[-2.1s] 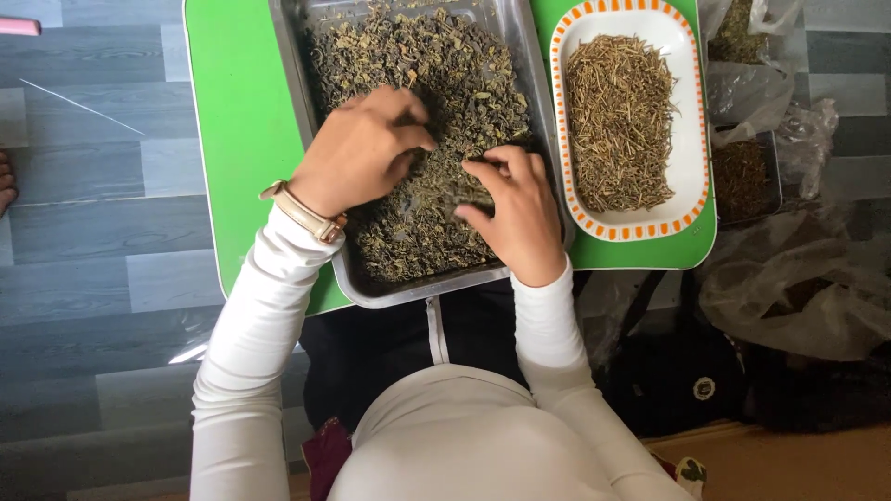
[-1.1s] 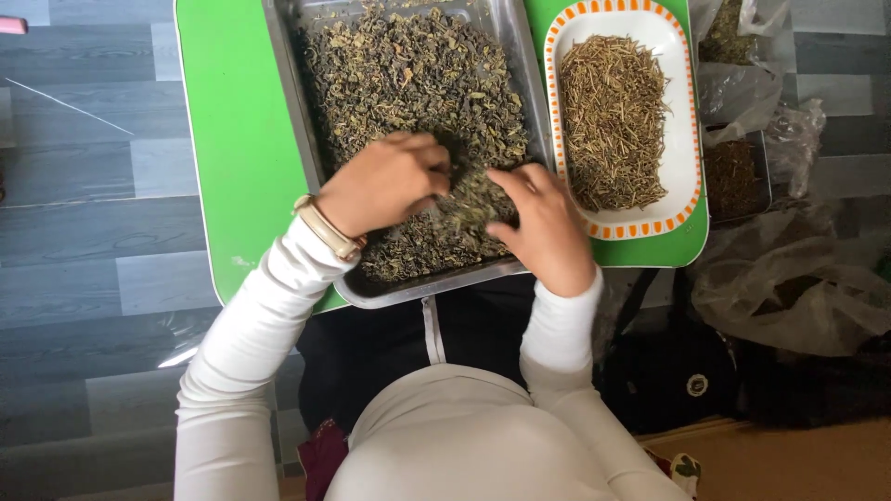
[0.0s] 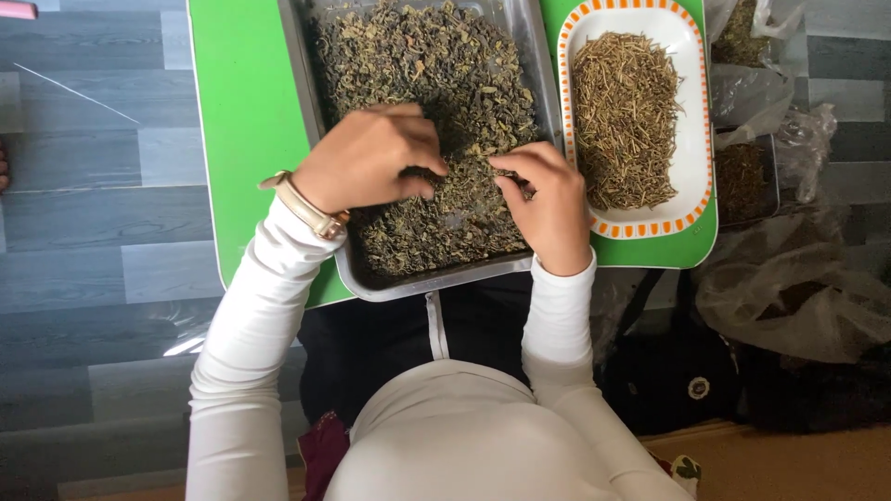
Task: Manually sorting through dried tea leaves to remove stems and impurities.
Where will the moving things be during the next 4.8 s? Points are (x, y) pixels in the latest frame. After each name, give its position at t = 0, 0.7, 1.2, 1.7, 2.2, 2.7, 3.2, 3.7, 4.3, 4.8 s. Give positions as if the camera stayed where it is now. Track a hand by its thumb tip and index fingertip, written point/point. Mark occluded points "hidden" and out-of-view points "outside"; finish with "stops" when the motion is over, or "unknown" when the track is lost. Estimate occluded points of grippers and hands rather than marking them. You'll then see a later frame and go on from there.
dried tea leaves: (445, 139) (445, 141) (439, 140) (458, 171) (446, 150) (465, 136) (457, 139) stops
left hand: (438, 194)/(444, 176) (432, 160)/(440, 149) (412, 117)/(400, 67) (438, 212)/(483, 144) (413, 141)/(447, 124) (442, 218)/(453, 192) (423, 160)/(446, 162) (438, 194)/(438, 183) (443, 179)/(435, 171) (452, 176)/(446, 166)
right hand: (502, 177)/(492, 159) (480, 219)/(478, 212) (498, 210)/(494, 184) (476, 215)/(485, 158) (504, 172)/(502, 152) (458, 206)/(467, 188) (492, 183)/(491, 173) (476, 187)/(473, 187) (465, 197)/(466, 194) (482, 179)/(479, 166)

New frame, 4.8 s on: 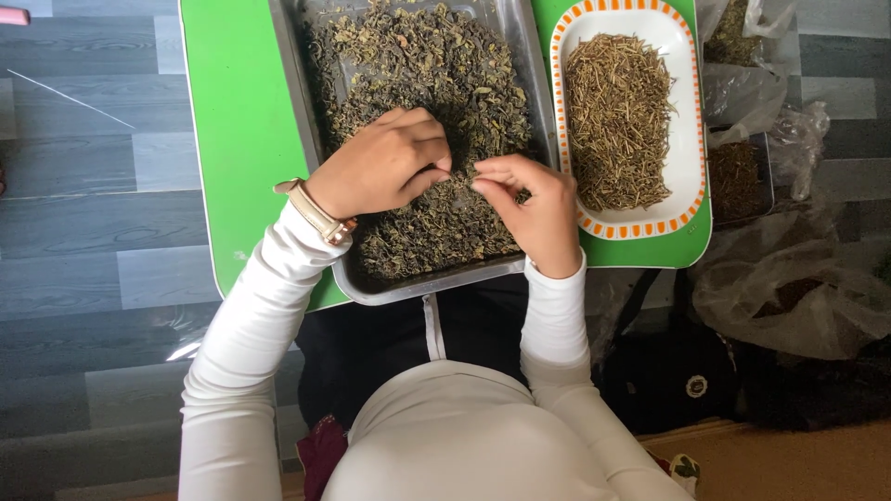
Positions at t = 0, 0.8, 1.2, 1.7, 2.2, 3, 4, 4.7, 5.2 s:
left hand: (446, 177)/(440, 168) (452, 182)/(450, 172) (400, 150)/(398, 131) (420, 183)/(412, 174) (448, 185)/(437, 173) (450, 182)/(453, 172) (367, 224)/(403, 113) (404, 148)/(408, 116) (419, 177)/(421, 165)
right hand: (476, 181)/(473, 168) (470, 179)/(470, 185) (576, 156)/(572, 156) (562, 153)/(575, 135) (469, 181)/(464, 177) (460, 176)/(466, 185) (555, 198)/(573, 151) (488, 180)/(488, 168) (505, 171)/(494, 164)

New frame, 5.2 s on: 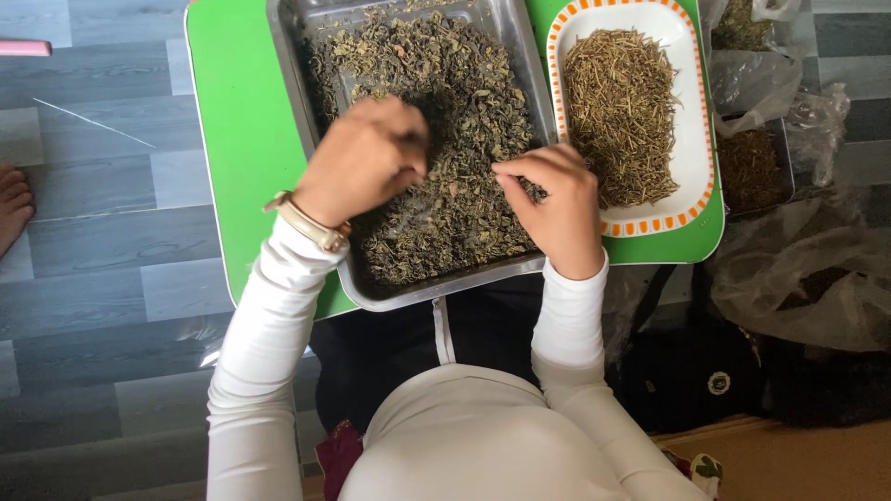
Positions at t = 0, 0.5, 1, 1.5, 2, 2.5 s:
dried tea leaves: (437, 147) (425, 146) (412, 142) stops
left hand: (420, 185)/(421, 173) (392, 129)/(389, 129) (411, 190)/(404, 195) (393, 225)/(393, 218) (438, 204)/(442, 191) (438, 207)/(443, 171)
right hand: (505, 175)/(493, 169) (427, 226)/(423, 205) (484, 183)/(492, 182) (487, 188)/(485, 179) (460, 195)/(451, 188) (444, 203)/(435, 195)

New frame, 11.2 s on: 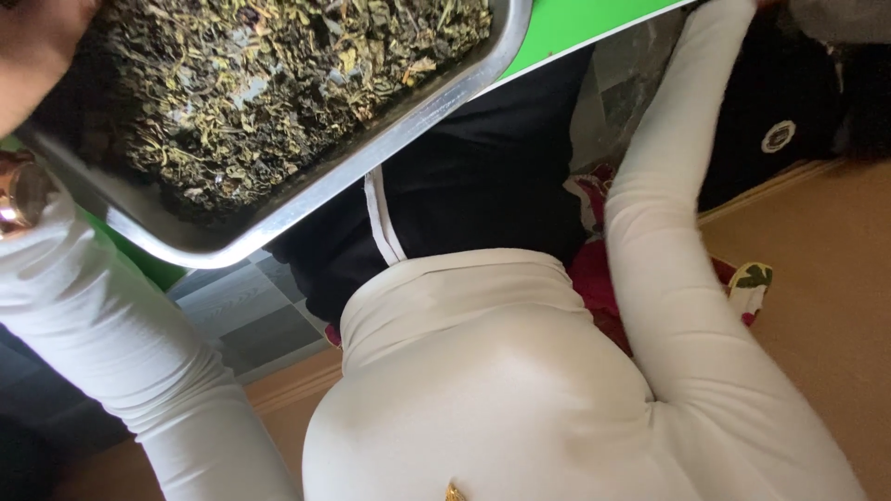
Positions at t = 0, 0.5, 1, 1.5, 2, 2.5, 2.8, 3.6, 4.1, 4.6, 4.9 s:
dried tea leaves: (265, 77) (265, 77) (265, 77) outside outside outside outside stops

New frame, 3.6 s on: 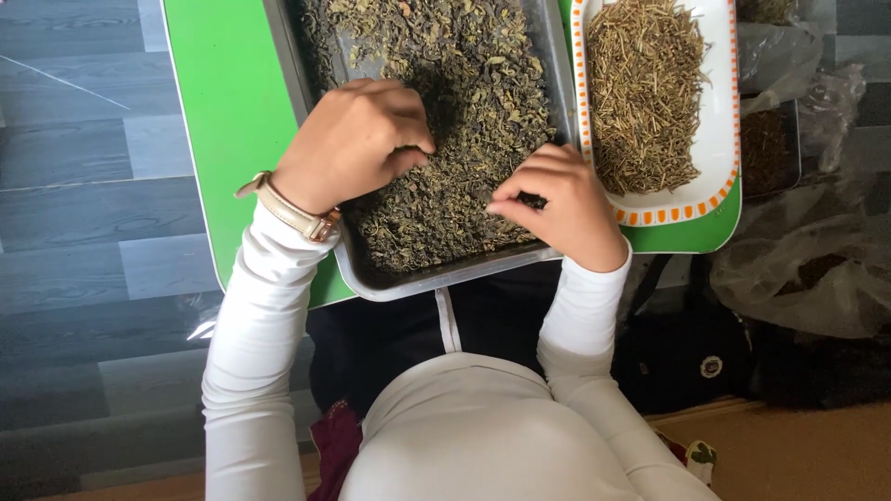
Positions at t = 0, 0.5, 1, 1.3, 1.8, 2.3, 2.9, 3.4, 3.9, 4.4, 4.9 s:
left hand: (428, 160)/(426, 153) (434, 215)/(442, 205) (414, 165)/(410, 162) (416, 148)/(416, 156) (438, 205)/(441, 184) (444, 195)/(442, 193) (443, 167)/(440, 170) (428, 158)/(417, 163) (419, 190)/(402, 171) (378, 134)/(374, 137) (394, 144)/(389, 140)
right hand: (487, 207)/(501, 203) (500, 175)/(496, 170) (439, 215)/(440, 211) (449, 198)/(462, 197) (462, 204)/(464, 198) (490, 167)/(486, 178) (509, 151)/(507, 140) (626, 118)/(629, 96) (508, 163)/(506, 141) (391, 234)/(390, 228) (480, 161)/(482, 136)

